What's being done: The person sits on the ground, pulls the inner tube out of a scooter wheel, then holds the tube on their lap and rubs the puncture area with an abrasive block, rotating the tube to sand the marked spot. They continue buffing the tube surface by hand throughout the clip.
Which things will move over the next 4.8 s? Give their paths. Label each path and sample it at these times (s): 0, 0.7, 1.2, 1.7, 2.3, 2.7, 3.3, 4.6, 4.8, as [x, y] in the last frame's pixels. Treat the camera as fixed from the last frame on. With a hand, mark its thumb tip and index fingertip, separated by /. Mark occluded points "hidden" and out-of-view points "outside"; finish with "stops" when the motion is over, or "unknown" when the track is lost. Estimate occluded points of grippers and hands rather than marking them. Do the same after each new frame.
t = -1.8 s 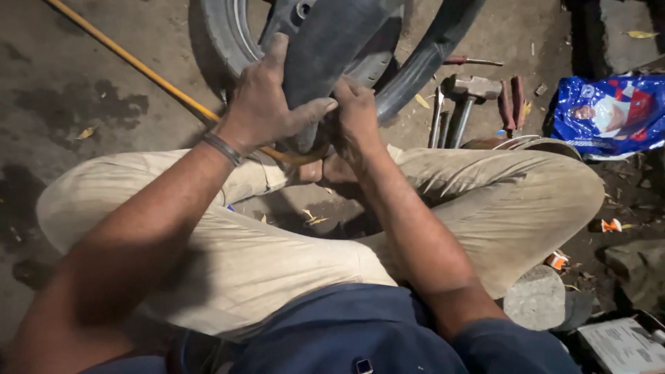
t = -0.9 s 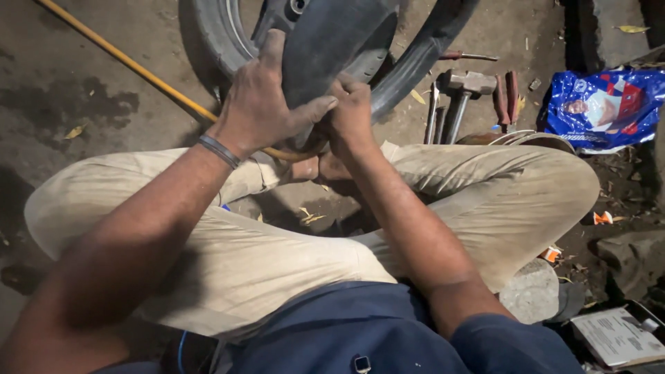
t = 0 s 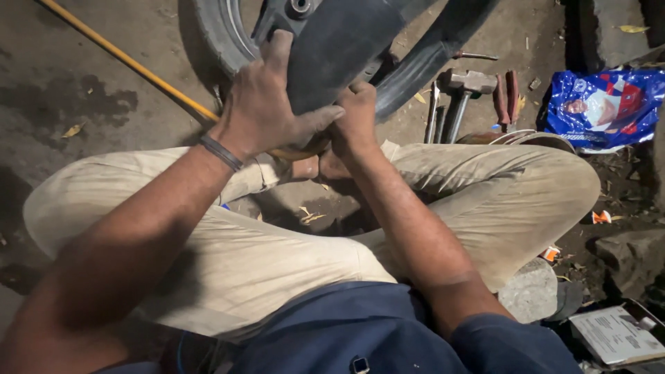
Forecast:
black rubber inner tube: [343, 44] [342, 43] [342, 43] [337, 47] [301, 39] [289, 71] [338, 18] [313, 34] [320, 32]
yellow air hose: [171, 90] [174, 89] [175, 90] [177, 90] [216, 88] [195, 80] stops
left hand: [334, 111]/[291, 34] [338, 114]/[292, 30] [334, 114]/[292, 29] [327, 89]/[283, 7] outside [226, 7]/outside [330, 104]/outside [283, 38]/outside [293, 43]/outside
right hand: [332, 77]/[319, 77] [332, 76]/[324, 74] [332, 73]/[322, 73] [345, 68]/[336, 78] [363, 109]/[380, 89] [311, 144]/[344, 70] [327, 114]/[380, 41] [325, 59]/[316, 48] [322, 59]/[317, 48]

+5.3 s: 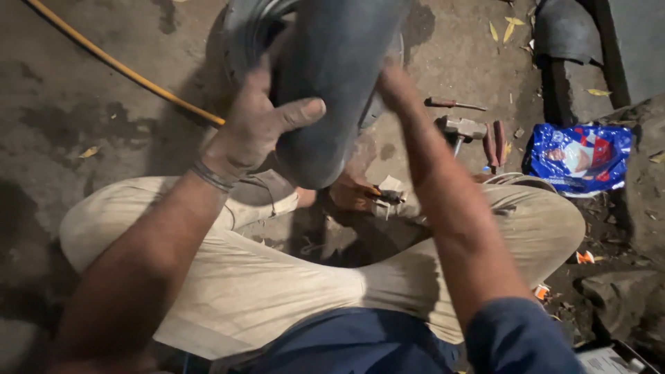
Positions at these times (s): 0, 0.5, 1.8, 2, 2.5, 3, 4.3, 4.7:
black rubber inner tube: [332, 78] outside [330, 226] [343, 225] [334, 235] [339, 241] [317, 281] [312, 280]
left hand: [321, 108]/[309, 29] [346, 93]/[337, 15] [335, 266]/[359, 228] [350, 268]/[371, 233] [351, 277]/[371, 249] [322, 314]/[348, 286] [321, 239]/[352, 247] [317, 249]/[350, 249]
right hand: [357, 61]/[357, 35] [393, 8]/outside unknown

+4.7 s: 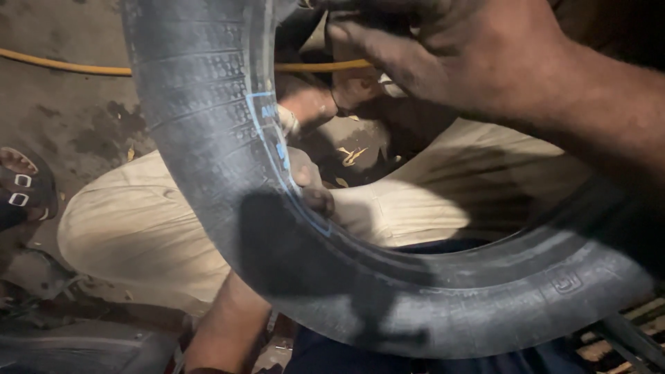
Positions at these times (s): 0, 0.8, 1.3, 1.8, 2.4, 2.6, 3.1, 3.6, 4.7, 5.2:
black rubber inner tube: [260, 218] [279, 226] [282, 231] [264, 201] outside outside outside outside outside outside
yellow air hose: [120, 71] [120, 71] [120, 71] [120, 71] [120, 71] [120, 71] [120, 71] [120, 71] [120, 71] [135, 59]
left hand: [249, 182]/[305, 160] [245, 165]/[299, 123] [243, 159]/[292, 129] [247, 183]/[283, 118] unknown

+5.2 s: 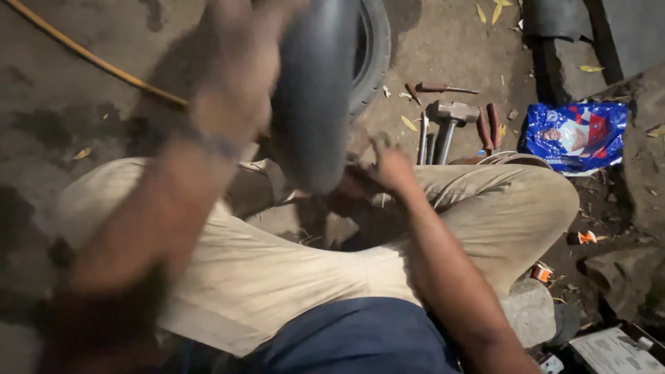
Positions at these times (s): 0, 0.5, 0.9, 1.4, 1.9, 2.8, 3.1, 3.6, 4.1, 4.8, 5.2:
black rubber inner tube: [315, 83] [329, 72] [337, 65] [313, 126] [367, 151] [423, 160] [437, 150] stops
yellow air hose: [166, 96] [103, 129] [110, 126] [149, 125] [195, 124] stops
sandpaper-covered abrasive block: hidden hidden hidden hidden hidden outside [466, 78] [396, 60] [410, 64] [460, 82] [486, 86]
right hand: [364, 168]/[371, 149] [262, 154]/[254, 136] [312, 201]/[312, 187] [602, 248]/[601, 247] [466, 162]/[490, 169] outside [449, 129]/[509, 61] [368, 137]/[445, 59] [402, 107]/[463, 56] [445, 95]/[499, 64] [479, 97]/[514, 64]

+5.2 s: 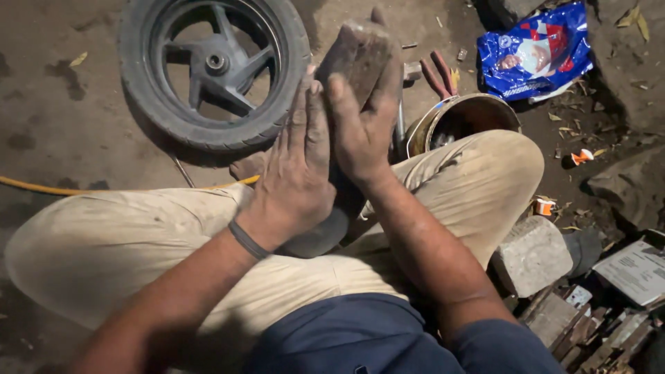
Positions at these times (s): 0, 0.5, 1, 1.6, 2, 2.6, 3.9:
black rubber inner tube: [332, 182] [352, 157] [337, 211] [297, 199] [297, 196] [300, 187] [304, 185]
sandpaper-covered abrasive block: [353, 73] [464, 106] [429, 182] [418, 174] [419, 170] [407, 250] [395, 226]
left hand: [322, 158]/[315, 86] [342, 224]/[336, 130] [312, 265]/[319, 172] [342, 247]/[371, 166] [350, 245]/[381, 155] [349, 246]/[378, 159] [353, 239]/[377, 157]
right hand: [349, 86]/[378, 37] [515, 92]/[477, 70] [441, 168]/[464, 118] [414, 158]/[423, 137] [412, 156]/[422, 139] [410, 187]/[420, 167] [392, 197]/[401, 176]

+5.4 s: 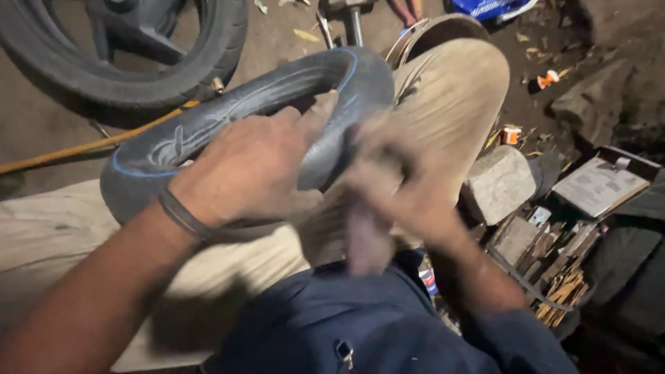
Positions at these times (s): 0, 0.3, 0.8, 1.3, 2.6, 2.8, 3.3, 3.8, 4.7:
sandpaper-covered abrasive block: [374, 203] [403, 89] [378, 193] [363, 178] [384, 101] [388, 160] [360, 192] [381, 108] [386, 70]
right hand: [366, 130]/[374, 112] [392, 69]/[409, 46] [374, 132]/[391, 101] [357, 134]/[370, 117] [382, 67]/[397, 59] [388, 105]/[404, 92] [361, 132]/[382, 116] [376, 80]/[397, 77] [399, 36]/[419, 40]

